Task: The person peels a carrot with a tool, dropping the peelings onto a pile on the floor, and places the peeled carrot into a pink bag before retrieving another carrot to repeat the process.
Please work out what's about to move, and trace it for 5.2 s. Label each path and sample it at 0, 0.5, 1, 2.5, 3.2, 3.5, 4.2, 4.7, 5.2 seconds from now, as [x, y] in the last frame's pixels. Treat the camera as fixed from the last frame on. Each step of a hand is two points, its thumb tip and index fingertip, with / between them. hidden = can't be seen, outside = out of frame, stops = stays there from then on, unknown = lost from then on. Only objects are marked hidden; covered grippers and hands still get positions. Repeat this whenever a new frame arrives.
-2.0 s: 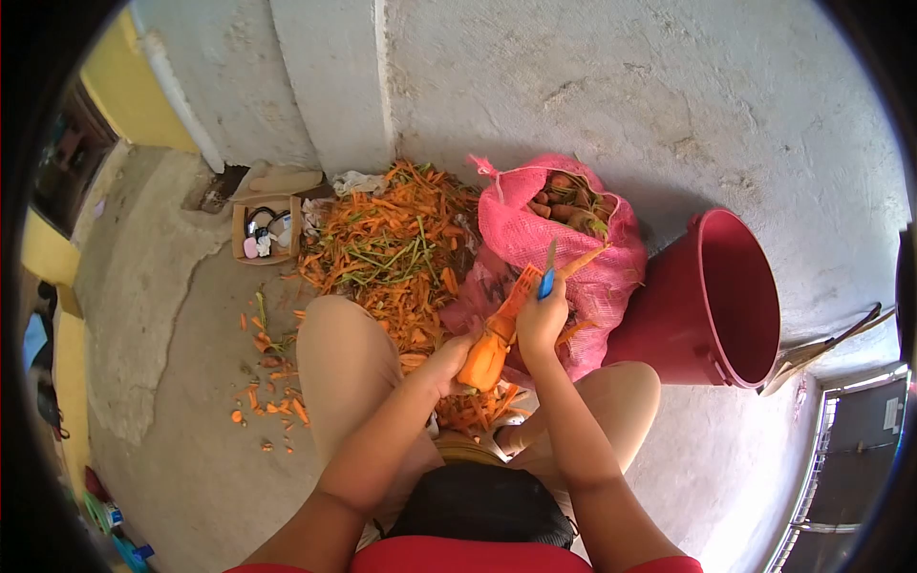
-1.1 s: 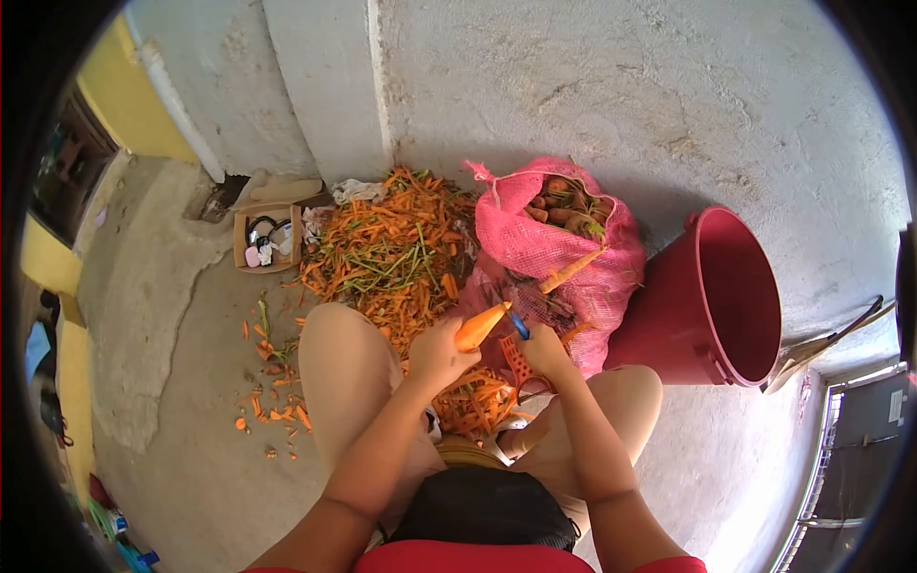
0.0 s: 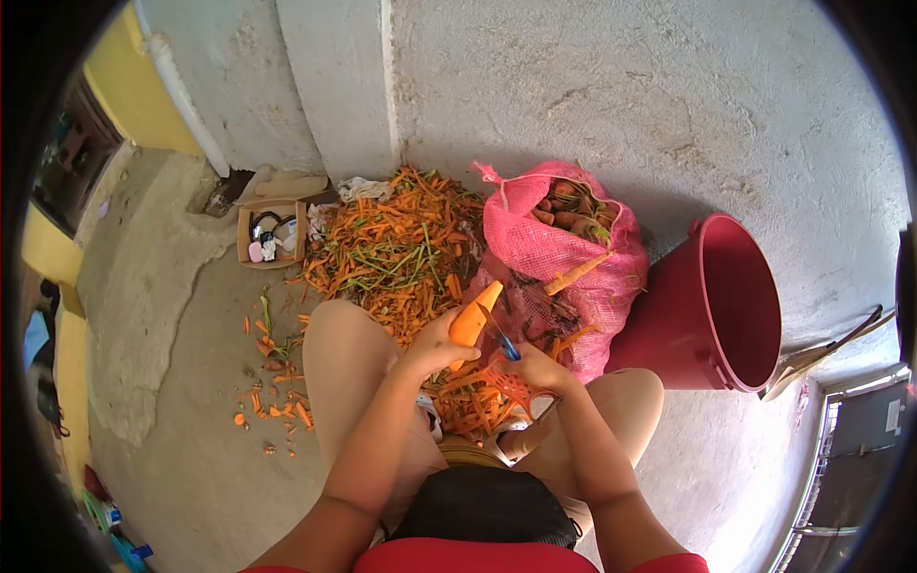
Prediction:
peeled orange carrot: [471, 319] [482, 325] [482, 340] [473, 317] [458, 303] [466, 303] [503, 325] [475, 317] [479, 325]
blue-handled knife: [506, 342] [500, 360] [491, 371] [491, 344] [516, 335] [504, 349] [561, 309] [512, 332] [496, 346]
orange plastic peeler-grater: [507, 384] [510, 403] [506, 415] [507, 388] [503, 366] [478, 387] [524, 346] [519, 365] [517, 397]
left hand: [477, 355]/[469, 310] [470, 366]/[482, 314] [461, 376]/[480, 328] [475, 354]/[473, 321] [475, 322]/[454, 296] [471, 310]/[464, 291] [486, 345]/[492, 313] [482, 350]/[478, 332] [484, 357]/[481, 344]
right hand: [494, 367]/[495, 369] [488, 391]/[480, 393] [482, 404]/[472, 404] [505, 359]/[513, 354] [502, 346]/[499, 347] [484, 352]/[470, 351] [536, 311]/[526, 310] [524, 352]/[532, 347] [515, 362]/[521, 361]

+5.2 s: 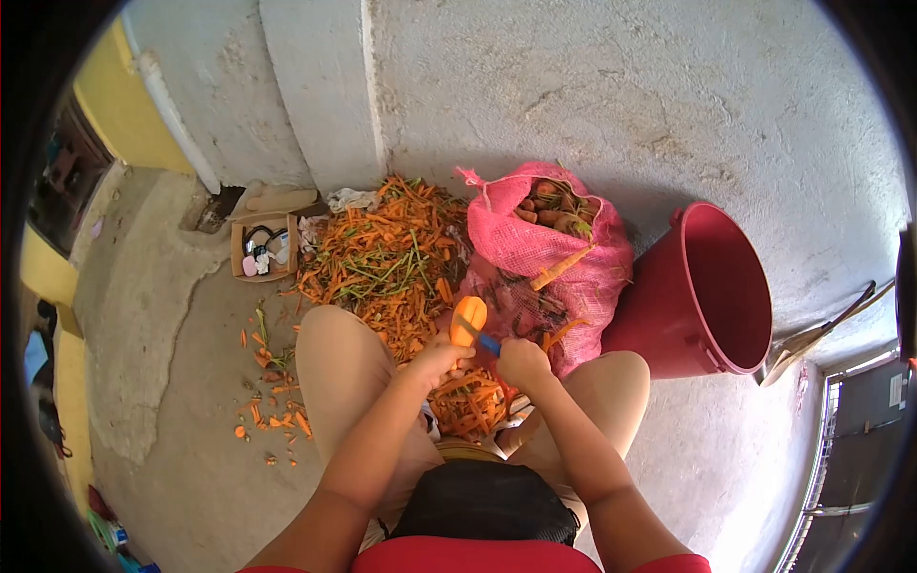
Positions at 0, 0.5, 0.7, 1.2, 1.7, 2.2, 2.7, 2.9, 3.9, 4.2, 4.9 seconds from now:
peeled orange carrot: [467, 321] [468, 318] [469, 321] [479, 330] [466, 313] [472, 320] [474, 321] [470, 322] [473, 315] [469, 315] [489, 309]
blue-handled knife: [486, 341] [483, 346] [486, 346] [511, 324] [491, 337] [489, 338] [486, 339] [488, 337] [484, 339] [491, 330] [528, 303]
orange plastic peeler-grater: [509, 390] [509, 394] [510, 392] [514, 371] [507, 386] [507, 389] [501, 386] [500, 385] [505, 393] [505, 379] [511, 352]
left hand: [474, 351]/[470, 339] [473, 347]/[470, 337] [474, 353]/[468, 338] [481, 364]/[480, 337] [472, 340]/[466, 331] [477, 351]/[472, 340] [476, 353]/[473, 337] [475, 354]/[472, 333] [476, 345]/[472, 329] [473, 348]/[468, 321] [485, 346]/[476, 300]
right hand: [505, 356]/[510, 354] [504, 364]/[507, 362] [506, 360]/[509, 359] [517, 341]/[522, 344] [507, 352]/[507, 352] [504, 356]/[508, 354] [502, 354]/[503, 356] [503, 350]/[507, 350] [502, 355]/[504, 354] [505, 343]/[508, 342] [510, 317]/[503, 310]

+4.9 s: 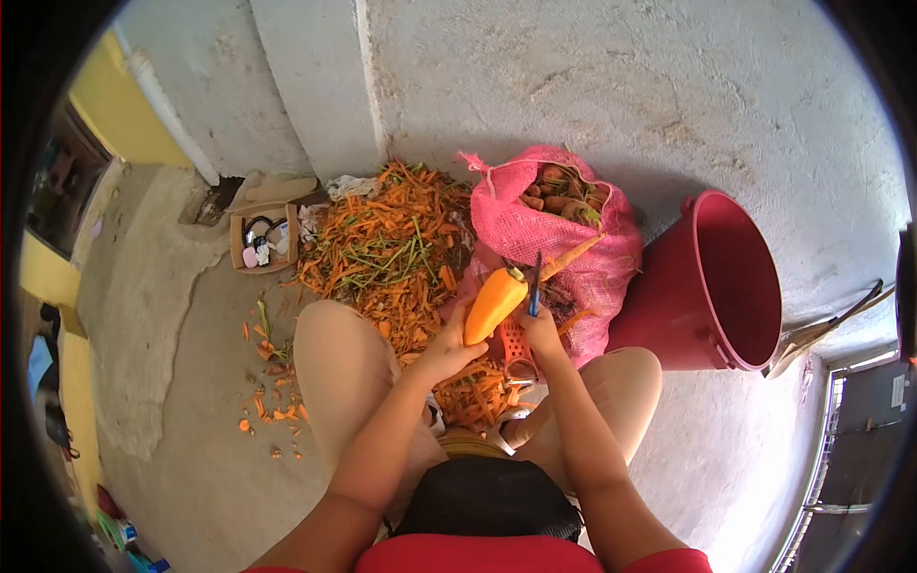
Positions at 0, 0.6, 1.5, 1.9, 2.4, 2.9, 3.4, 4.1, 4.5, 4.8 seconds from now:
peeled orange carrot: [493, 304] [478, 315] [480, 319] [477, 317] [477, 310] [462, 323] [458, 330] [467, 326] [475, 340] [476, 344]
blue-handled knife: [534, 295] [505, 335] [511, 336] [510, 330] [509, 332] [504, 357] [506, 361] [577, 312] [587, 333] [656, 315]
orange plastic peeler-grater: [516, 347] [513, 382] [521, 379] [519, 377] [513, 374] [515, 390] [519, 396] [544, 322] [545, 321] [612, 300]
left hand: [489, 343]/[480, 294] [478, 332]/[472, 311] [478, 335]/[474, 307] [475, 340]/[474, 312] [488, 319]/[473, 289] [454, 300]/[473, 310] [464, 316]/[456, 326] [448, 312]/[464, 311] [464, 325]/[479, 324] [467, 327]/[479, 330]
right hand: [515, 310]/[508, 302] [510, 353]/[513, 348] [510, 347]/[516, 352] [509, 344]/[514, 348] [511, 346]/[511, 349] [510, 369]/[512, 370] [516, 376]/[517, 377] [569, 299]/[565, 299] [579, 303]/[574, 299] [652, 294]/[641, 293]

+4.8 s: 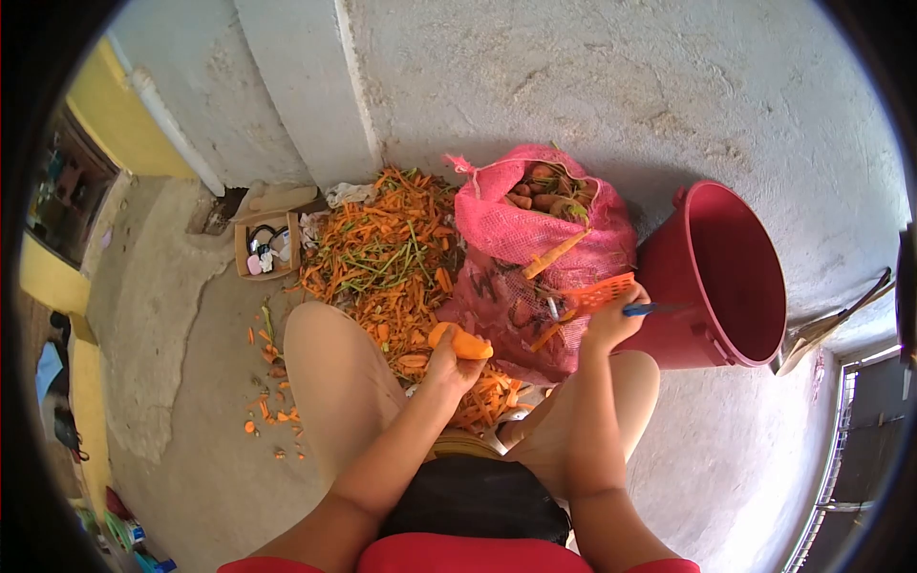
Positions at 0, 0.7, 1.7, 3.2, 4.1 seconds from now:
peeled orange carrot: [460, 342] [554, 351] hidden hidden hidden
blue-handled knife: [640, 309] hidden [494, 335] [484, 336] [485, 335]
orange plastic peeler-grater: [593, 295] hidden [511, 375] [500, 375] [502, 372]
left hand: [450, 325]/[463, 328] [552, 340]/[550, 341] [489, 289]/[500, 284] [555, 229]/[551, 226] [516, 216]/[522, 212]
right hand: [635, 287]/[624, 286] [498, 368]/[495, 364] [505, 348]/[506, 342] [498, 348]/[497, 345] [499, 346]/[497, 342]

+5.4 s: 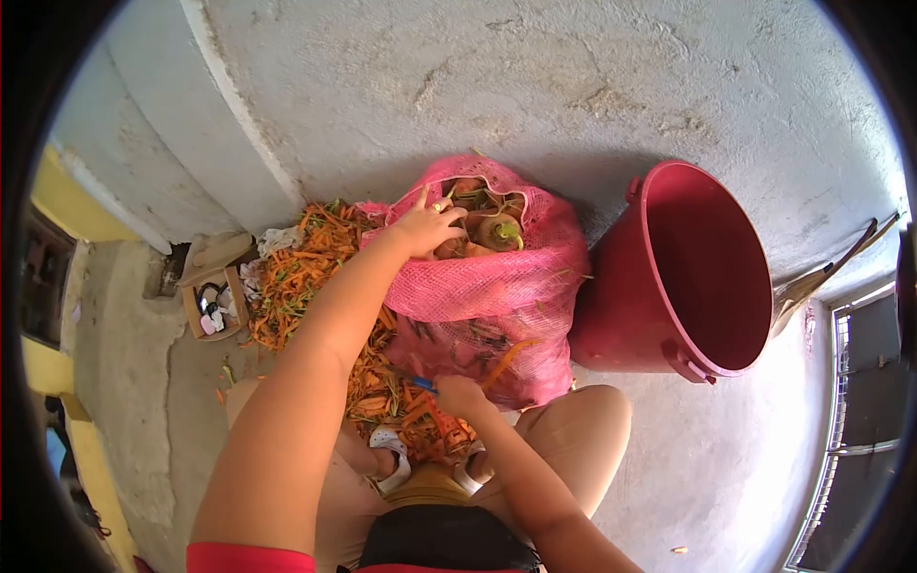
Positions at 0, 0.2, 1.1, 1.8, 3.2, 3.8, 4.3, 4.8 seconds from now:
blue-handled knife: [421, 382] [424, 382] [416, 376] [450, 386] [435, 399] [442, 365] [491, 320] [468, 334]
orange plastic peeler-grater: [446, 420] [448, 419] [442, 417] [464, 423] [430, 442] [416, 418] [434, 370] [427, 371]
large carrot with thin root tip: [450, 246] [451, 242] [428, 120] [358, 363] [290, 425] [338, 431] [384, 424] [378, 412]
left hand: [431, 258]/[461, 233] [432, 253]/[462, 226] [415, 100]/[407, 91] [369, 384]/[351, 347] [236, 408]/[254, 399] [301, 410]/[340, 406] [375, 415]/[400, 417] [361, 389]/[392, 399]
right hand: [437, 394]/[440, 390] [438, 391]/[440, 388] [432, 388]/[434, 383] [454, 400]/[461, 394] [423, 413]/[420, 419] [412, 383]/[402, 389] [453, 323]/[454, 324] [430, 339]/[433, 335]

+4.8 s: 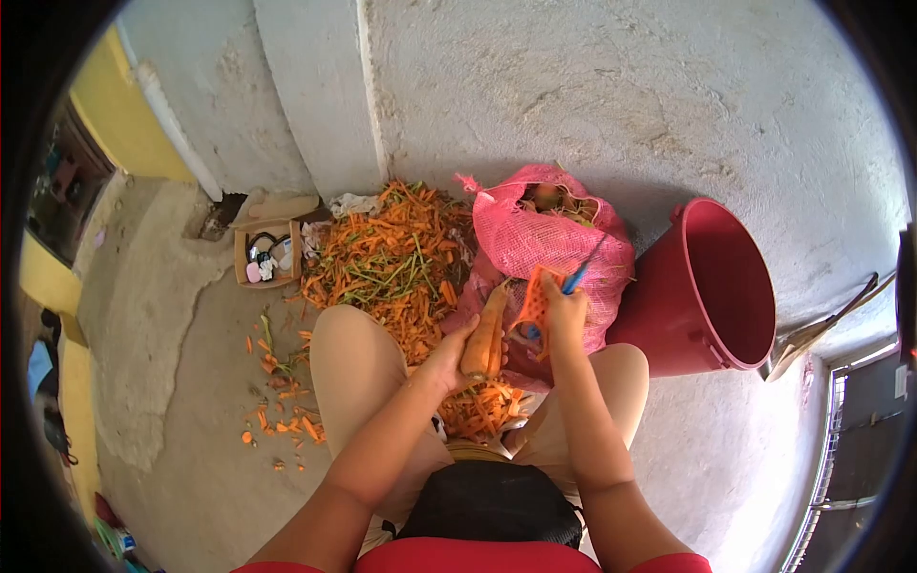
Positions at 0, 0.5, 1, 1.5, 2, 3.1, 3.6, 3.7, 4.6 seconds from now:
blue-handled knife: [573, 279] [521, 300] [568, 265] [552, 285] [524, 286] [600, 268] [516, 309] stops
orange plastic peeler-grater: [534, 307] [486, 325] [535, 293] [515, 300] [495, 312] [567, 285] [484, 330] stops
large carrot with thin root tip: [486, 337] [479, 355] [489, 360] [481, 344] [483, 353] [489, 354] [480, 364] stops
left hand: [477, 313]/[500, 327] [477, 316]/[500, 324] [482, 328]/[503, 348] [476, 319]/[495, 333] [481, 326]/[497, 341] [482, 329]/[500, 351] [472, 314]/[493, 325] stops
right hand: [544, 279]/[543, 279] [497, 299]/[502, 292] [551, 271]/[558, 277] [523, 278]/[530, 273] [506, 288]/[519, 292] [582, 263]/[589, 270] [495, 305]/[501, 300] stops

